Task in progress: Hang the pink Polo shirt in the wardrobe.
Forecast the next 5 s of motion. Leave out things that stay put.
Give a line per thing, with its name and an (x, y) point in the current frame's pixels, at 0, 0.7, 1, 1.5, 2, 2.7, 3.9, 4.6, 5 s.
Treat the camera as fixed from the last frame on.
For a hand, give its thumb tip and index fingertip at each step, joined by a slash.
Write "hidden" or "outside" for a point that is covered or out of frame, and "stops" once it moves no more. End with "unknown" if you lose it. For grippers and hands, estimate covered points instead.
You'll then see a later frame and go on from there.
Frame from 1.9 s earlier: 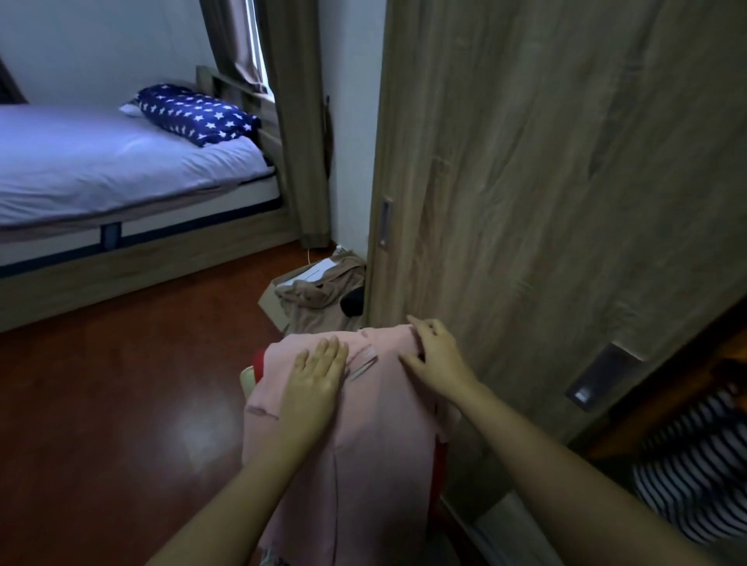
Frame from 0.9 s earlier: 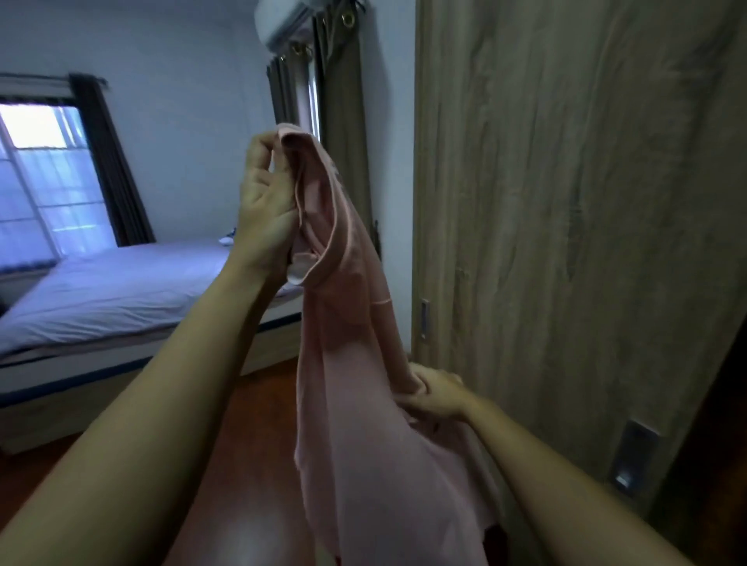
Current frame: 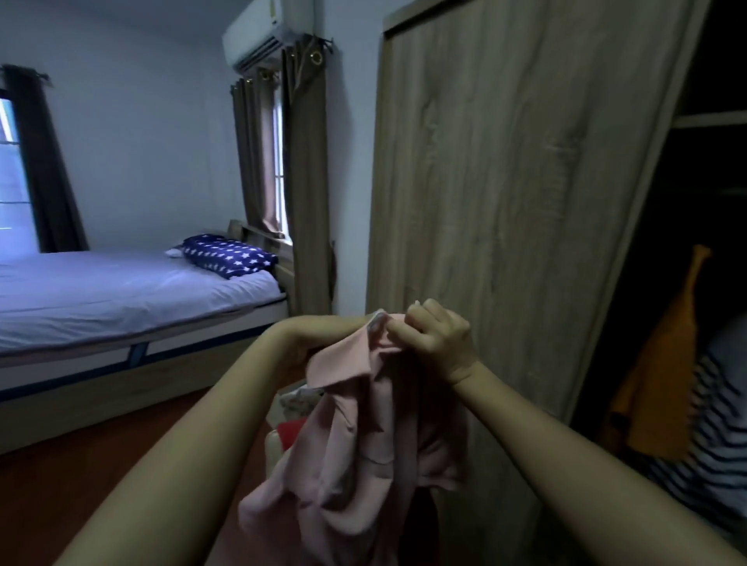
pink polo shirt: (356, 443) (520, 475) (556, 455) (588, 501) outside outside outside outside outside
left hand: (373, 327)/(368, 346) (506, 301)/(514, 280) (514, 224)/(531, 191) (484, 296)/(521, 311) (584, 404)/(579, 371) (627, 368)/(648, 369) (684, 383)/(708, 373) outside outside
right hand: (401, 307)/(395, 320) (509, 358)/(533, 317) (531, 356)/(534, 295) outside/(697, 333) outside outside outside outside outside

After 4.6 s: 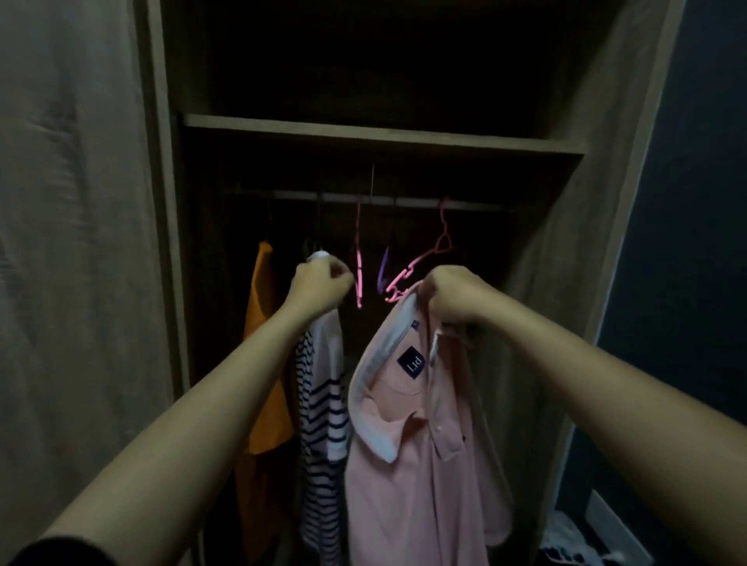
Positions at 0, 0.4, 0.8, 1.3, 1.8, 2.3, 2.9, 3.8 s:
pink polo shirt: (423, 449) (444, 383) (428, 391) (400, 470) (366, 513) (359, 519) (418, 529) (413, 501)
pink plastic hanger: (360, 268) (362, 266) (358, 264) (280, 311) (281, 433) (327, 367) (431, 354) (422, 333)
left hand: (349, 272)/(349, 268) (372, 254)/(348, 253) (360, 260)/(353, 254) (249, 322)/(246, 325) (243, 444)/(245, 441) (250, 394)/(245, 362) (265, 420)/(289, 403) (363, 382)/(363, 351)
right hand: (438, 306)/(422, 306) (461, 281)/(448, 285) (455, 299)/(438, 293) (427, 359)/(411, 338) (371, 379)/(343, 347) (344, 300)/(369, 309) (462, 323)/(470, 330) (448, 300)/(439, 292)

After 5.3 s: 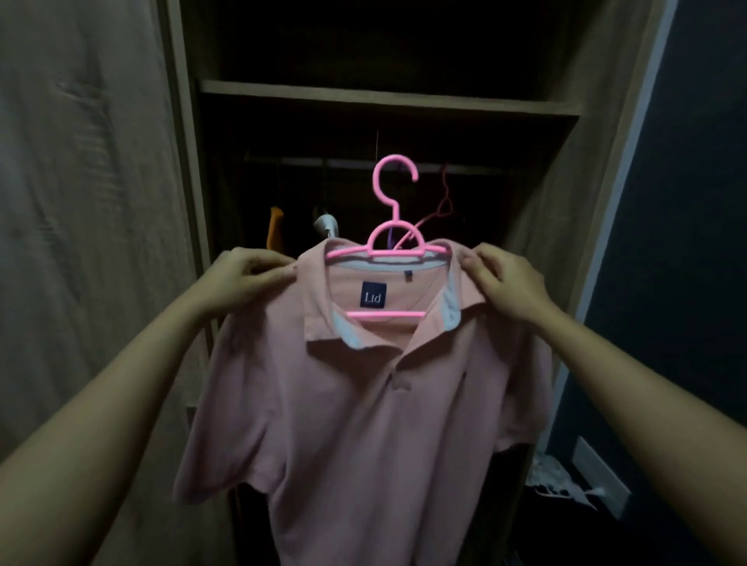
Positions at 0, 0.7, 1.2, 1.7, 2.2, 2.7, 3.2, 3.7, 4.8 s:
pink polo shirt: (379, 408) (392, 418) (406, 417) (394, 419) (383, 419) (329, 442) (395, 406) (376, 322) (353, 312)
pink plastic hanger: (393, 259) (422, 268) (419, 270) (411, 278) (403, 284) (398, 276) (397, 278) (367, 232) (346, 207)
white shirt with dark stripes: (327, 226) (327, 226) (327, 226) (327, 226) (327, 226) (327, 226) (327, 226) (315, 292) (319, 281)
left hand: (287, 272)/(291, 276) (234, 277)/(236, 281) (305, 290)/(297, 300) (324, 296)/(319, 292) (329, 306)/(325, 300) (360, 334)/(352, 300) (320, 255)/(321, 259) (303, 237)/(294, 230) (322, 231)/(306, 219)
right hand: (463, 259)/(469, 266) (494, 273)/(490, 271) (479, 279)/(479, 280) (474, 291)/(477, 275) (427, 287)/(434, 263) (357, 267)/(362, 287) (383, 313)/(375, 297) (360, 257)/(348, 245) (339, 205)/(344, 205)

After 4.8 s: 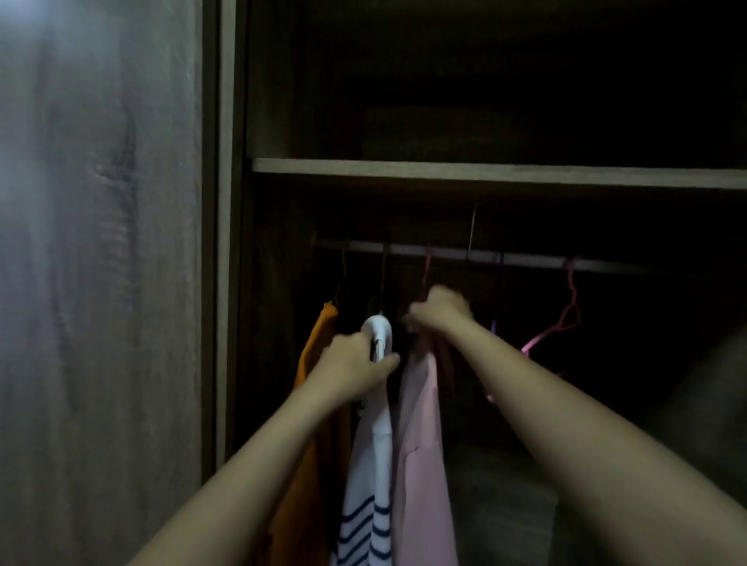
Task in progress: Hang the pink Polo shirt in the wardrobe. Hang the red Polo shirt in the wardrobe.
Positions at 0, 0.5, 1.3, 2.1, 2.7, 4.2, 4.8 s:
pink polo shirt: (423, 467) (436, 542) stops
pink plastic hanger: (425, 309) hidden hidden hidden hidden (423, 291) (423, 291)
white shirt with dark stripes: (368, 455) outside stops
left hand: (387, 347)/(368, 324) (24, 495)/(47, 484) outside unknown
right hand: (416, 307)/(423, 305) (178, 459)/(160, 444) outside outside outside (364, 502)/(308, 503) (673, 488)/(606, 480)

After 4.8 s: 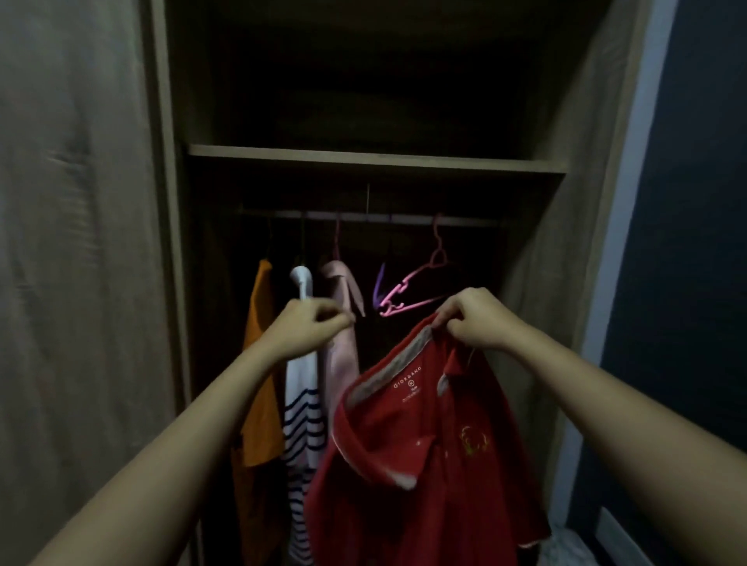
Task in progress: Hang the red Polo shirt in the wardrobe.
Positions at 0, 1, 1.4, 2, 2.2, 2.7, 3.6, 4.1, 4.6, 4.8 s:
red polo shirt: (426, 461) (452, 419) (452, 470) (406, 543) (368, 545) (409, 518) (383, 533) (383, 511) (357, 489) (322, 496)
purple plastic hanger: (378, 287) (378, 276) (302, 308) (334, 429) (332, 396) (326, 315) (418, 382) (391, 334) (354, 314) (338, 322)
left hand: (350, 311)/(351, 314) (367, 268)/(363, 267) (258, 319)/(258, 315) (283, 438)/(289, 434) (268, 421)/(277, 413) (330, 477)/(325, 440) (255, 436)/(291, 394) (342, 398)/(341, 338) (268, 329)/(275, 309) (252, 342)/(257, 316)
right hand: (456, 324)/(430, 329) (471, 329)/(450, 319) (468, 350)/(450, 337) (405, 384)/(376, 363) (364, 368)/(356, 339) (350, 296)/(376, 286) (471, 389)/(439, 354) (426, 326)/(419, 315) (476, 321)/(472, 299) (502, 354)/(509, 368)

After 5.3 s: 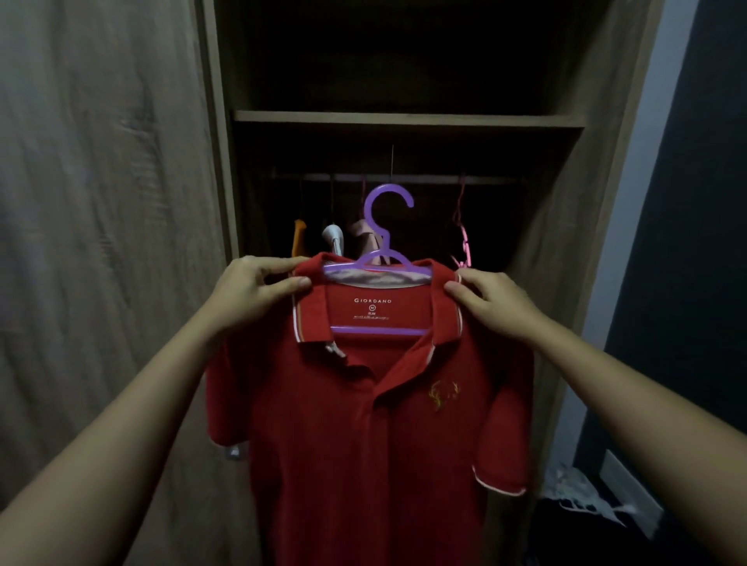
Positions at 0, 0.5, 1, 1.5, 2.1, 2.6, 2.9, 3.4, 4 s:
red polo shirt: (373, 414) (358, 410) (400, 409) (395, 405) (360, 406) (355, 416) (387, 405) (393, 336) (417, 296)
purple plastic hanger: (381, 274) (370, 263) (391, 242) (386, 250) (379, 274) (393, 273) (397, 266) (393, 261) (424, 213)
pink plastic hanger: (463, 242) (463, 242) (463, 242) (463, 242) (463, 242) (463, 242) (463, 242) (445, 220) (487, 210)
left hand: (314, 280)/(321, 258) (305, 274)/(315, 242) (268, 344)/(258, 315) (236, 278)/(245, 263) (324, 290)/(301, 304) (381, 307)/(362, 307) (390, 292)/(379, 307) (387, 286)/(384, 301) (425, 223)/(416, 231)
right hand: (444, 285)/(449, 293) (440, 269)/(434, 265) (458, 236)/(469, 229) (449, 248)/(458, 242) (400, 264)/(402, 258) (378, 287)/(395, 270) (399, 265)/(405, 260) (411, 228)/(444, 227) (468, 236)/(469, 223)

